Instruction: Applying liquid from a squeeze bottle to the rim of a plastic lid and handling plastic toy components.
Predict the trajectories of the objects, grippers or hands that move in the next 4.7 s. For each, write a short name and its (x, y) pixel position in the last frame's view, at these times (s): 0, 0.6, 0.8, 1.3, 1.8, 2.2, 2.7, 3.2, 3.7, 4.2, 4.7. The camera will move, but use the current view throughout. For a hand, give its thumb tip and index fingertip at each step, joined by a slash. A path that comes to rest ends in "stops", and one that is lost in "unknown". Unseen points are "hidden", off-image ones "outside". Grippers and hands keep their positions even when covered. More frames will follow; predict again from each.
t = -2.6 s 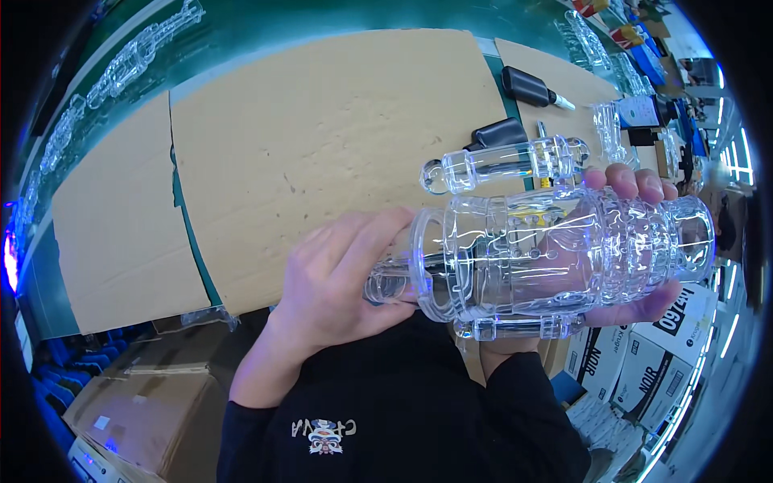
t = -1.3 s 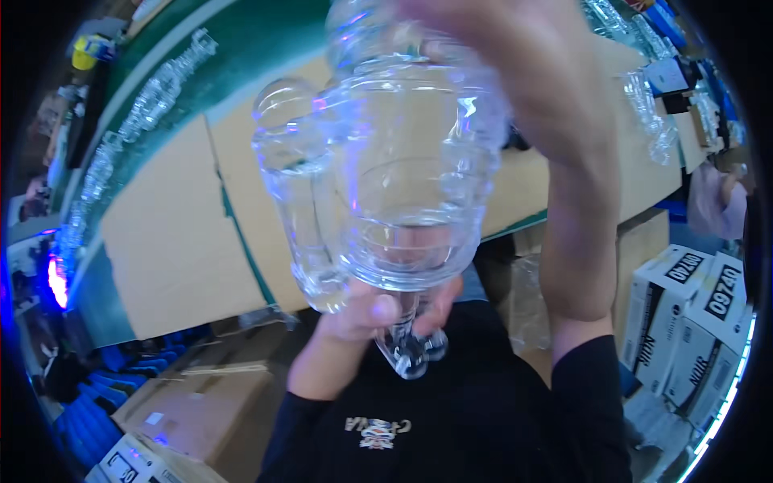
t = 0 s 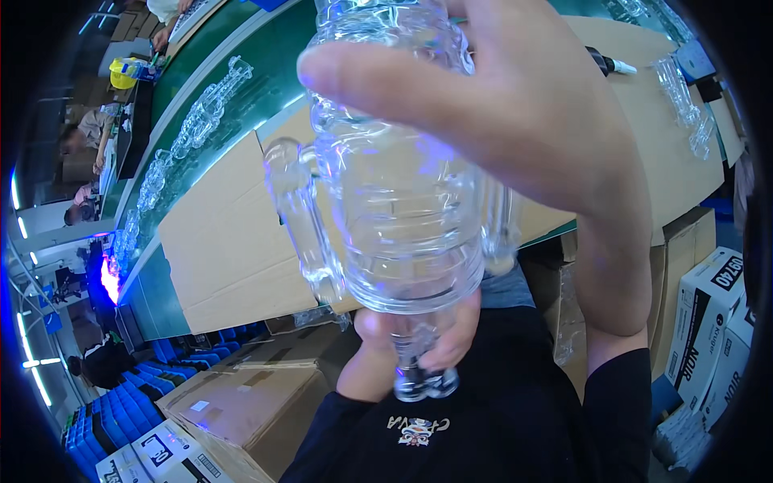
clear plastic nutcracker figure: (405, 199) (403, 42) (327, 31) (352, 18) (303, 33) stops
clear plastic legs piece with round rim: (699, 133) (699, 133) (699, 133) (699, 133) (696, 130) (642, 183) (429, 231) (448, 301) (477, 329) (481, 337) (482, 340)
black squeeze bottle with black nozzle: (571, 117) (571, 117) (571, 117) (571, 117) (571, 117) (571, 117) (551, 124) (605, 155) (582, 211) (568, 214) (574, 216)
left hand: (372, 330)/(460, 275) (428, 149)/(411, 106) (375, 117)/(350, 95) (350, 131)/(347, 117) (338, 114)/(337, 101) (527, 203)/(524, 153) (452, 256)/(445, 198) (461, 302)/(462, 260) (493, 317)/(501, 281) (500, 317)/(508, 286) (503, 320)/(513, 289)
right hand: (369, 97)/(364, 4) (220, 32)/outside (257, 50)/(219, 16) (293, 65)/(261, 50) (684, 135)/(695, 127) (656, 203)/(662, 194) (556, 121)/(583, 104) (650, 129)/(605, 97) (681, 208)/(623, 117) (669, 215)/(619, 115) (677, 232)/(640, 128)

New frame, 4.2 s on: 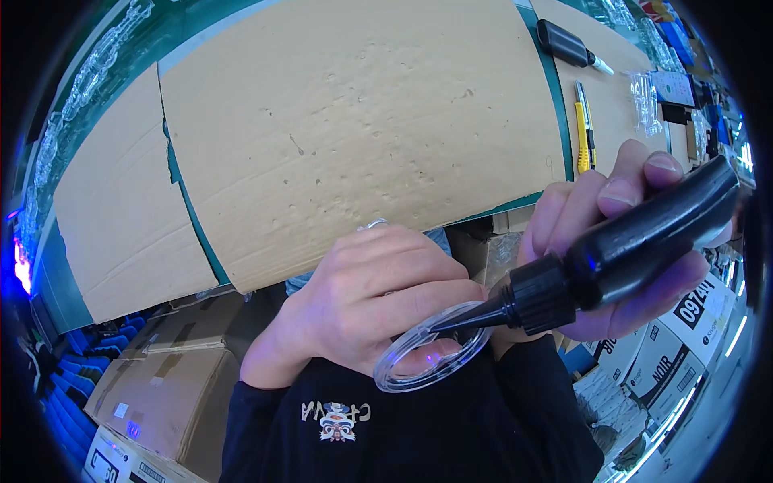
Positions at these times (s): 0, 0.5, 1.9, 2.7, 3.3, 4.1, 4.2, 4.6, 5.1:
clear plastic legs piece with round rim: (426, 342) (429, 345) (419, 355) (410, 356) (409, 358) (408, 353) (407, 355) (409, 352) (407, 343)
black squeeze bottle with black nozzle: (622, 251) (631, 257) (675, 275) (675, 282) (702, 287) (695, 291) (695, 293) (685, 299) (690, 284)
left hand: (463, 331)/(473, 293) (466, 335)/(479, 297) (469, 344)/(484, 305) (473, 346)/(478, 304) (472, 350)/(479, 305) (471, 350)/(481, 299) (470, 353)/(480, 300) (471, 351)/(482, 296) (475, 349)/(483, 274)
right hand: (691, 264)/(661, 136) (693, 283)/(681, 162) (690, 326)/(697, 202) (691, 317)/(698, 210) (678, 341)/(698, 241) (681, 336)/(694, 240) (683, 323)/(693, 223) (679, 338)/(690, 246) (691, 314)/(695, 221)

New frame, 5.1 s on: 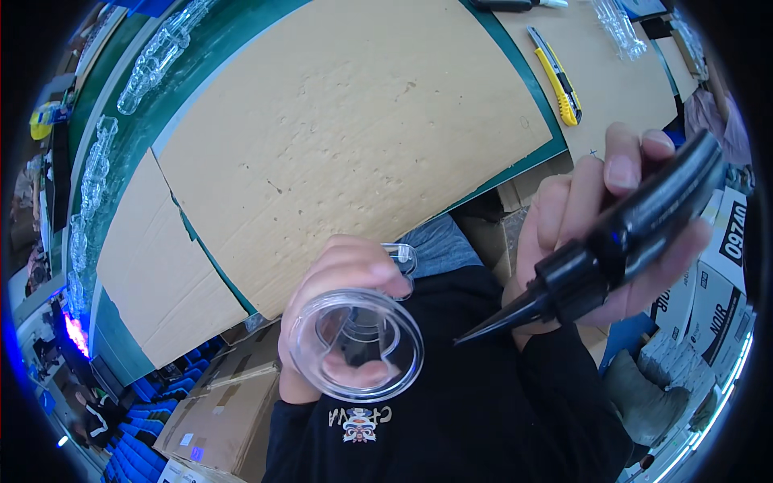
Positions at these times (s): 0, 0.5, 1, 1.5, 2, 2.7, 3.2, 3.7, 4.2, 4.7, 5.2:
clear plastic legs piece with round rim: (358, 341) (412, 338) (412, 344) (410, 346) (402, 349) (392, 352) (391, 353) (380, 349) (410, 332) (421, 344) (422, 346)
black squeeze bottle with black nozzle: (622, 239) (610, 227) (598, 231) (607, 240) (610, 253) (617, 271) (626, 288) (624, 301) (629, 251) (610, 250) (609, 263)
left hand: (424, 340)/(401, 270) (454, 329)/(443, 292) (454, 332)/(444, 296) (456, 335)/(445, 300) (454, 340)/(439, 305) (449, 344)/(429, 308) (451, 348)/(430, 308) (443, 347)/(417, 302) (451, 327)/(449, 284) (463, 325)/(470, 299) (463, 327)/(470, 302)
right hand: (697, 267)/(662, 130) (698, 231)/(647, 104) (687, 258)/(639, 109) (695, 259)/(660, 115) (691, 267)/(661, 121) (685, 305)/(670, 161) (680, 333)/(679, 204) (684, 309)/(668, 186) (701, 277)/(671, 151) (692, 301)/(662, 146) (689, 309)/(658, 147)

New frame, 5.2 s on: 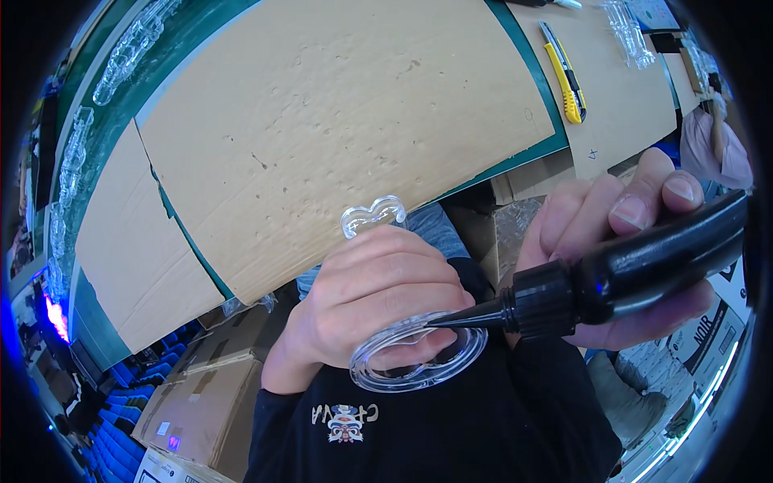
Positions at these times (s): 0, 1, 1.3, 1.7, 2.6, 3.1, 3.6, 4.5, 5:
clear plastic legs piece with round rim: (415, 345) (403, 353) (400, 353) (395, 352) (388, 353) (382, 344) (409, 333) (409, 349) (405, 350)
black squeeze bottle with black nozzle: (623, 274) (639, 300) (643, 301) (644, 307) (645, 325) (646, 335) (636, 268) (628, 278) (635, 287)
left hand: (459, 326)/(468, 300) (457, 332)/(463, 308) (454, 333)/(461, 308) (452, 335)/(456, 306) (453, 348)/(448, 300) (446, 346)/(438, 291) (448, 331)/(446, 278) (453, 338)/(459, 300) (451, 338)/(456, 304)
right hand: (693, 326)/(686, 165) (683, 360)/(707, 223) (680, 365)/(708, 238) (681, 368)/(710, 246) unknown

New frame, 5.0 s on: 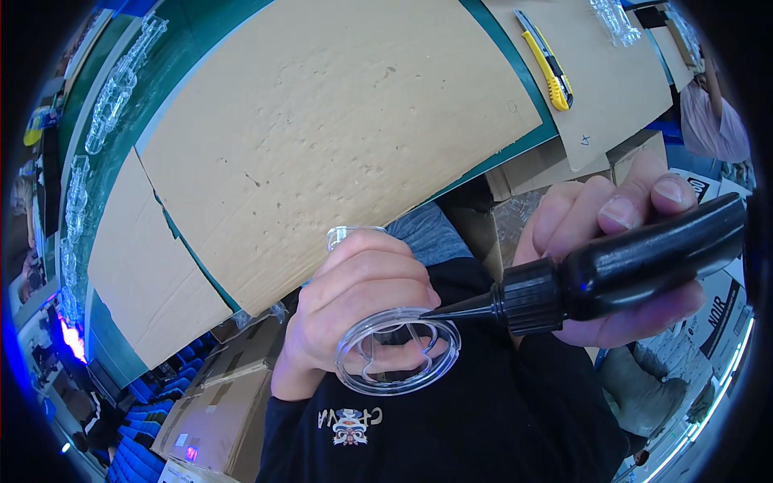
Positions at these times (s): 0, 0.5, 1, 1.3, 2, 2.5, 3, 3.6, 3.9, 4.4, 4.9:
clear plastic legs piece with round rim: (396, 347) (387, 344) (376, 343) (372, 342) (368, 335) (367, 332) (351, 269) (320, 223) (354, 168) (344, 136) (339, 88)
black squeeze bottle with black nozzle: (614, 270) (615, 280) (617, 289) (617, 294) (624, 308) (624, 317) (523, 105) (509, 30) (493, 9) (512, 19) (510, 28)
left hand: (443, 332)/(440, 300) (442, 332)/(430, 298) (436, 333)/(418, 291) (435, 335)/(414, 291) (432, 333)/(412, 281) (433, 328)/(412, 274) (411, 290)/(377, 221) (370, 243)/(340, 173) (388, 197)/(361, 131) (375, 161)/(351, 115) (364, 112)/(335, 59)
right hand: (677, 336)/(679, 190) (667, 346)/(685, 208) (670, 356)/(690, 225) (674, 362)/(689, 229) (669, 384)/(694, 250) (672, 383)/(692, 252) (565, 94)/(538, 69) (527, 38)/(501, 31) (508, 33)/(494, 26) (527, 32)/(503, 25) outside

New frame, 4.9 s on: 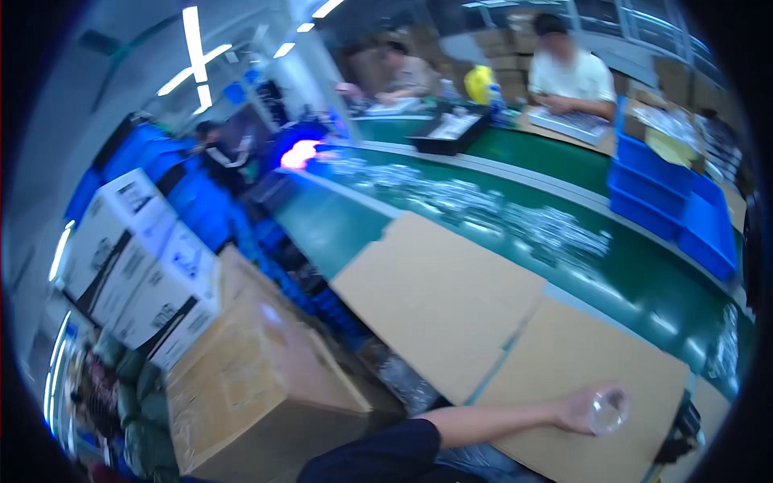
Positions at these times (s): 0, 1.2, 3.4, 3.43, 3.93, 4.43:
clear plastic legs piece with round rim: (608, 411) (620, 396) (585, 443) (585, 443) (586, 438) (563, 445)
black squeeze bottle with black nozzle: (674, 447) hidden (672, 400) stops
clear plastic nutcracker torso with arms: (725, 343) hidden (652, 468) (652, 468) (651, 453) (614, 373)
left hand: (599, 432)/(623, 397) (618, 406)/(630, 377) (595, 448)/(612, 417) (595, 448)/(612, 417) (593, 449)/(612, 416) (559, 420)/(590, 453)
right hand: (688, 404)/(690, 388) (642, 261)/(652, 247) unknown

